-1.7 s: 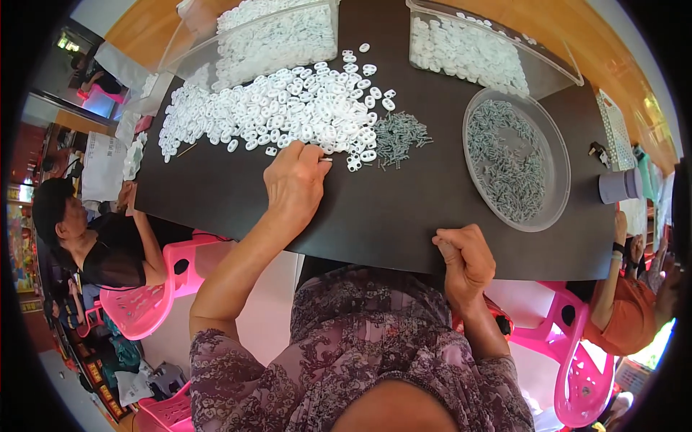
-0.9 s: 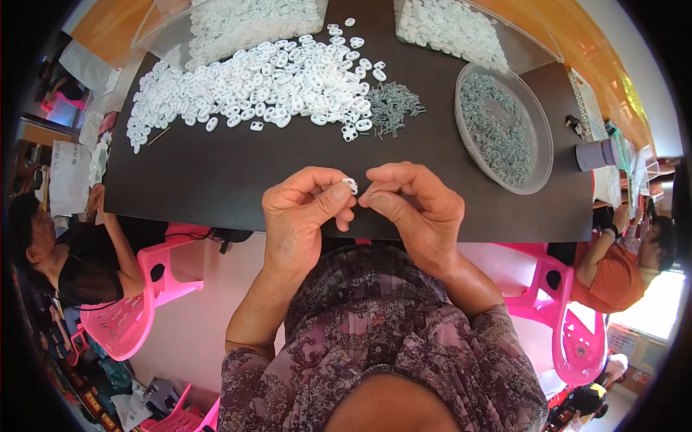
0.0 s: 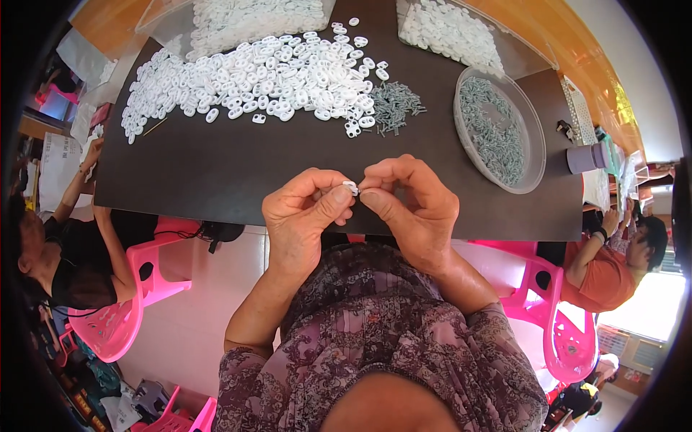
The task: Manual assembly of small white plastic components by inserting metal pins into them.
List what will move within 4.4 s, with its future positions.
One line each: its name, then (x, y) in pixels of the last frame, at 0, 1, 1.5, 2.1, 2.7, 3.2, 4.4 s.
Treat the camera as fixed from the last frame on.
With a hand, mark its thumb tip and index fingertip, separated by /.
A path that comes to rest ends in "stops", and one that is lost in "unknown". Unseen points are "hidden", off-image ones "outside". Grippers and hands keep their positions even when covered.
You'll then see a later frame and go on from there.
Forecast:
white two-hole plastic piece: (350, 187) (340, 190) (339, 189) (335, 184) (323, 177) (319, 175) (311, 178)
small gray metal pin: (359, 189) (348, 191) (346, 191) (346, 186) (334, 177) (330, 174) (321, 176)
white two-hole plastic piece: (353, 129) (353, 129) (353, 129) (353, 129) (353, 129) (347, 124) (314, 124)
left hand: (346, 187)/(349, 182) (338, 194)/(336, 191) (338, 194)/(336, 192) (335, 187)/(335, 182) (320, 178)/(322, 173) (315, 177)/(318, 163) (308, 180)/(310, 166)
right hand: (370, 196)/(371, 174) (358, 195)/(356, 180) (353, 193)/(352, 189) (369, 177)/(365, 163) (380, 139)/(372, 132) (367, 133)/(359, 126) (329, 127)/(327, 123)

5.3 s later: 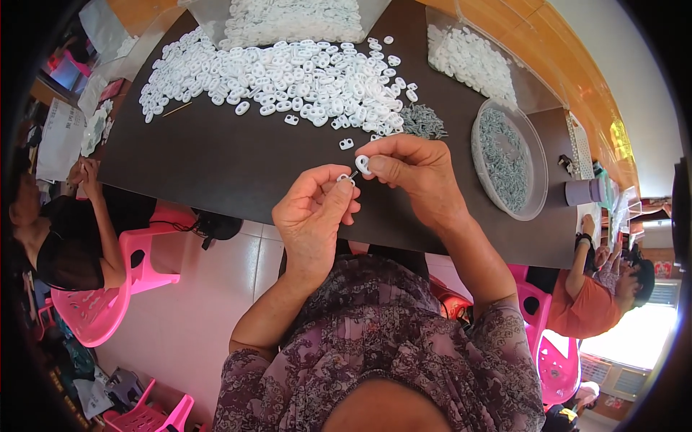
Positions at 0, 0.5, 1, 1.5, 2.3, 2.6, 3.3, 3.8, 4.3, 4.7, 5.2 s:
white two-hole plastic piece: (345, 180) (342, 184) (342, 184) (347, 188) (348, 191) (347, 187) (356, 194) (356, 198) stops
white two-hole plastic piece: (363, 164) (354, 171) (350, 178) (352, 177) (348, 183) (345, 182) (357, 188) stops
left hand: (345, 181)/(348, 170) (344, 185)/(345, 176) (344, 187)/(341, 164) (345, 189)/(343, 164) (346, 192)/(343, 166) (342, 191)/(340, 165) (344, 195)/(346, 174) (347, 198)/(345, 174) (350, 200)/(351, 180) stops
right hand: (372, 163)/(363, 154) (364, 170)/(357, 160) (363, 180)/(353, 170) (365, 177)/(360, 170) (363, 181)/(355, 174) (358, 189)/(350, 173) (362, 201)/(361, 175) (358, 209)/(362, 178) (361, 209)/(366, 185) (373, 198)/(368, 183) (367, 199)/(363, 185)

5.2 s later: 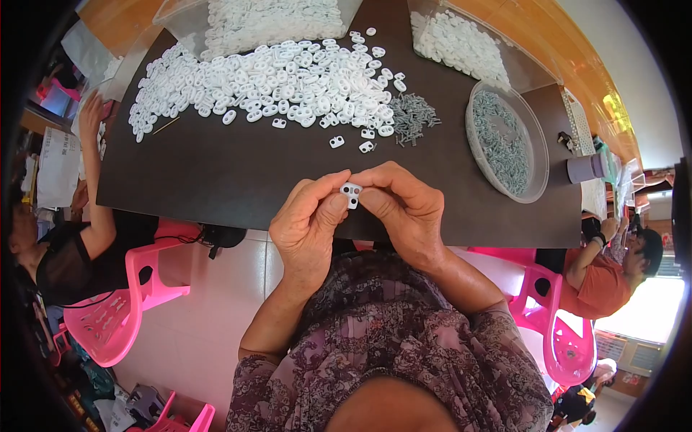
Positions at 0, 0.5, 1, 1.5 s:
right hand: (362, 196)/(356, 182) (350, 212)/(357, 182) (348, 213)/(359, 189) (355, 209)/(361, 182)

